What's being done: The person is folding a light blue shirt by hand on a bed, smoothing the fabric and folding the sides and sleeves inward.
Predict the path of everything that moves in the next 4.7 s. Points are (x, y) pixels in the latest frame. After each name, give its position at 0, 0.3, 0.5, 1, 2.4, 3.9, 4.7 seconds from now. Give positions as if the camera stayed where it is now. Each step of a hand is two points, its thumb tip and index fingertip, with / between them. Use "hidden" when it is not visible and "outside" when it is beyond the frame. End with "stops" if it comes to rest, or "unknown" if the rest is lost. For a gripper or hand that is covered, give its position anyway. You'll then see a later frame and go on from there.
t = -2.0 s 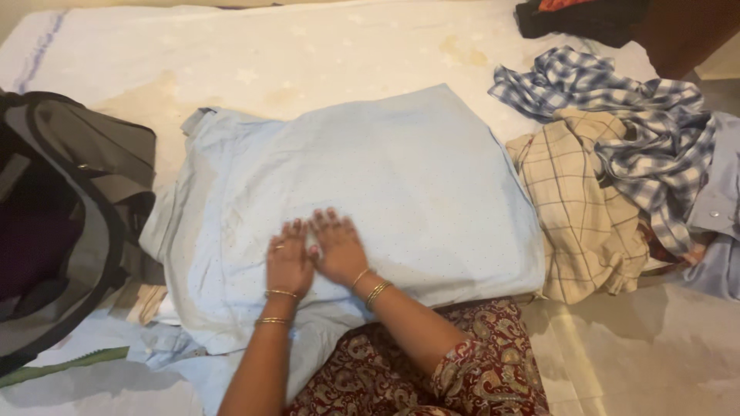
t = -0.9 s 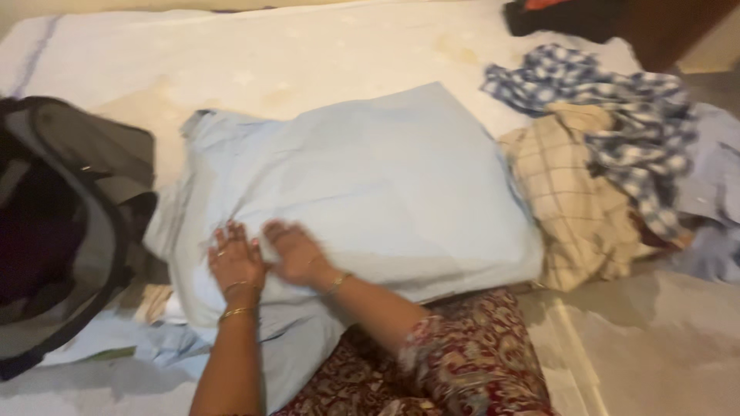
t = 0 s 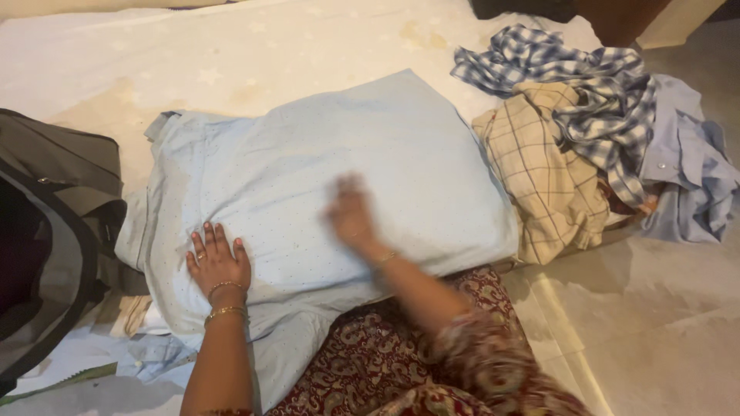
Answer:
light blue dotted shirt: (324, 202) (324, 202) (324, 202) (324, 202) (318, 207) (293, 164) (302, 169)
right hand: (326, 213)/(334, 183) (274, 266)/(277, 229) (397, 211)/(412, 186) (387, 214)/(406, 191) (495, 259)/(486, 233) (448, 174)/(463, 158) (449, 185)/(453, 175)

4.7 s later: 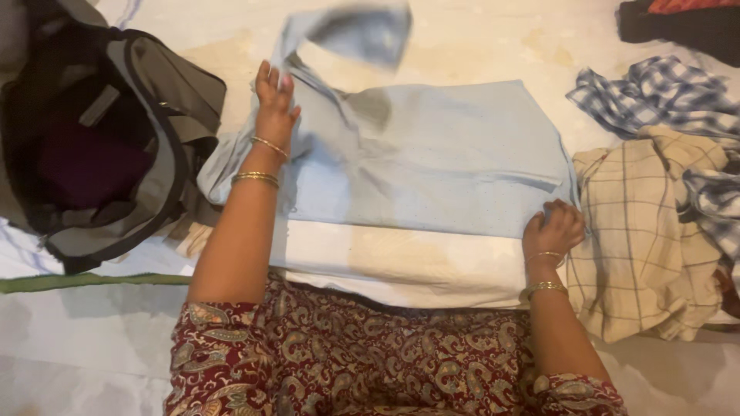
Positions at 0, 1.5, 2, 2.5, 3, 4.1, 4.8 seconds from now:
light blue dotted shirt: (393, 159) (399, 170) (377, 164) (387, 162) (389, 191) (382, 187) (380, 182)
gray duffel bag: (104, 144) (65, 148) (90, 135) (127, 125) stops
left hand: (290, 82)/(275, 67) (95, 214)/(123, 198) (181, 204)/(165, 197) (219, 198)/(206, 201) (207, 242)/(202, 247) (246, 194)/(247, 187) (263, 197)/(251, 191)
right hand: (539, 215)/(546, 206) (576, 240)/(605, 235) (578, 221)/(571, 232) (566, 214)/(567, 221) (581, 254)/(583, 255) (546, 181)/(548, 179) (356, 226)/(371, 196)

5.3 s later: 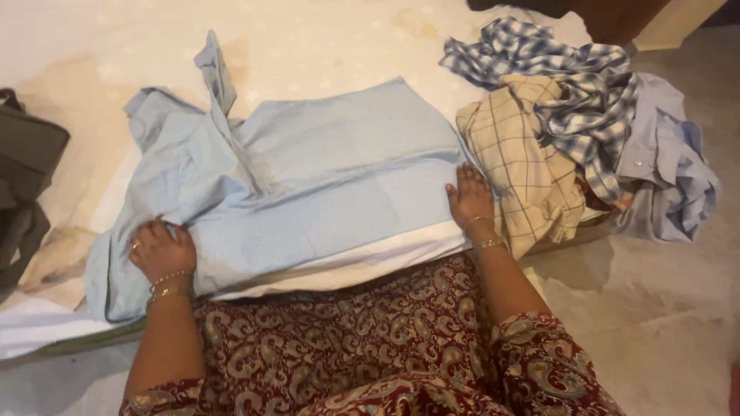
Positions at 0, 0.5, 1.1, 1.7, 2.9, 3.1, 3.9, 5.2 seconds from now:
left hand: (181, 229)/(161, 224) (374, 235)/(361, 207) (174, 254)/(140, 235) (107, 308)/(132, 302) (343, 229)/(330, 201) (311, 235)/(294, 208) (188, 258)/(166, 238) (189, 258)/(164, 239)
right hand: (450, 185)/(462, 165) (445, 188)/(456, 171) (448, 189)/(458, 170) (447, 187)/(458, 171) (450, 186)/(459, 170) (452, 189)/(462, 174) (264, 237)/(270, 202) (303, 211)/(322, 180)

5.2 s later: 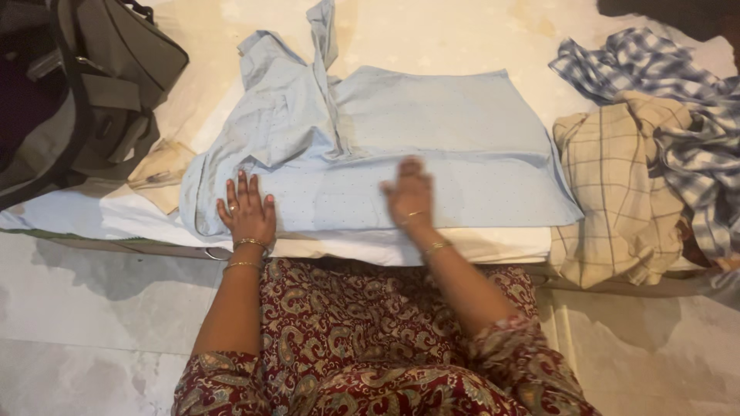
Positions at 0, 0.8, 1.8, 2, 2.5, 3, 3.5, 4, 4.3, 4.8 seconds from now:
left hand: (269, 197)/(252, 175) (271, 201)/(255, 181) (316, 208)/(309, 212) (323, 211)/(319, 224) (325, 234)/(325, 233) (319, 231)/(320, 230) (321, 231)/(321, 231) (318, 233)/(319, 232) (319, 234)/(318, 232) (341, 215)/(330, 212)
right hand: (382, 183)/(407, 158) (525, 208)/(551, 192) (508, 220)/(511, 205) (426, 219)/(425, 212) (395, 233)/(404, 224) (412, 234)/(412, 226) (453, 232)/(453, 226) (520, 233)/(520, 226) (557, 226)/(557, 226) (560, 227)/(558, 225)

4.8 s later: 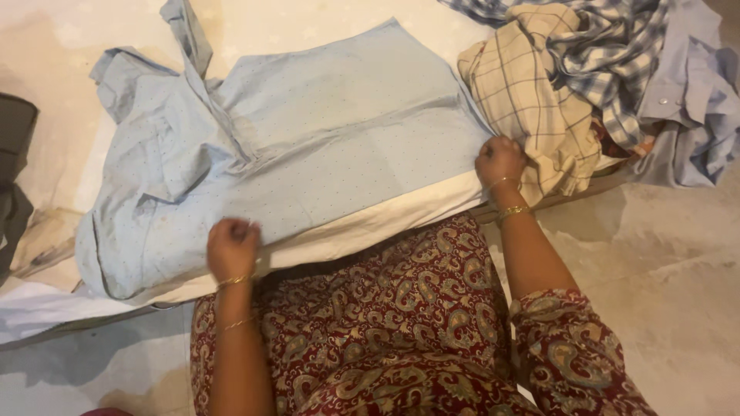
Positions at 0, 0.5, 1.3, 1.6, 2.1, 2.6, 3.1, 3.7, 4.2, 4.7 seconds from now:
left hand: (257, 224)/(244, 225) (431, 186)/(420, 152) (218, 203)/(204, 180) (217, 203)/(204, 179) (213, 209)/(201, 183) (214, 206)/(203, 181) (419, 161)/(399, 132) (432, 136)/(409, 107) (367, 141)/(359, 110) (280, 161)/(285, 141)
right hand: (484, 157)/(482, 154) (484, 157)/(484, 155) (476, 147)/(476, 145) (265, 201)/(266, 171) (316, 163)/(337, 128) (436, 131)/(460, 111) (441, 135)/(462, 115) (444, 141)/(465, 122) (441, 139)/(461, 119) (440, 138)/(460, 118)

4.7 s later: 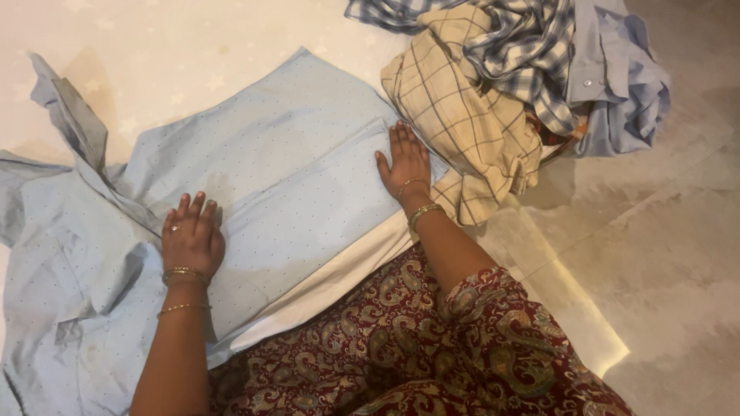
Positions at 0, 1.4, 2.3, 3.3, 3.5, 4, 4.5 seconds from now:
left hand: (215, 226)/(215, 203) (208, 218)/(206, 216) (210, 223)/(209, 215) (212, 222)/(209, 214) (214, 223)/(212, 215) (211, 226)/(210, 219) (212, 225)/(210, 222)
right hand: (379, 154)/(394, 128) (378, 154)/(392, 128) (233, 250)/(239, 203) (290, 208)/(316, 171) (229, 268)/(236, 225) (325, 199)/(336, 165) (391, 170)/(401, 143)

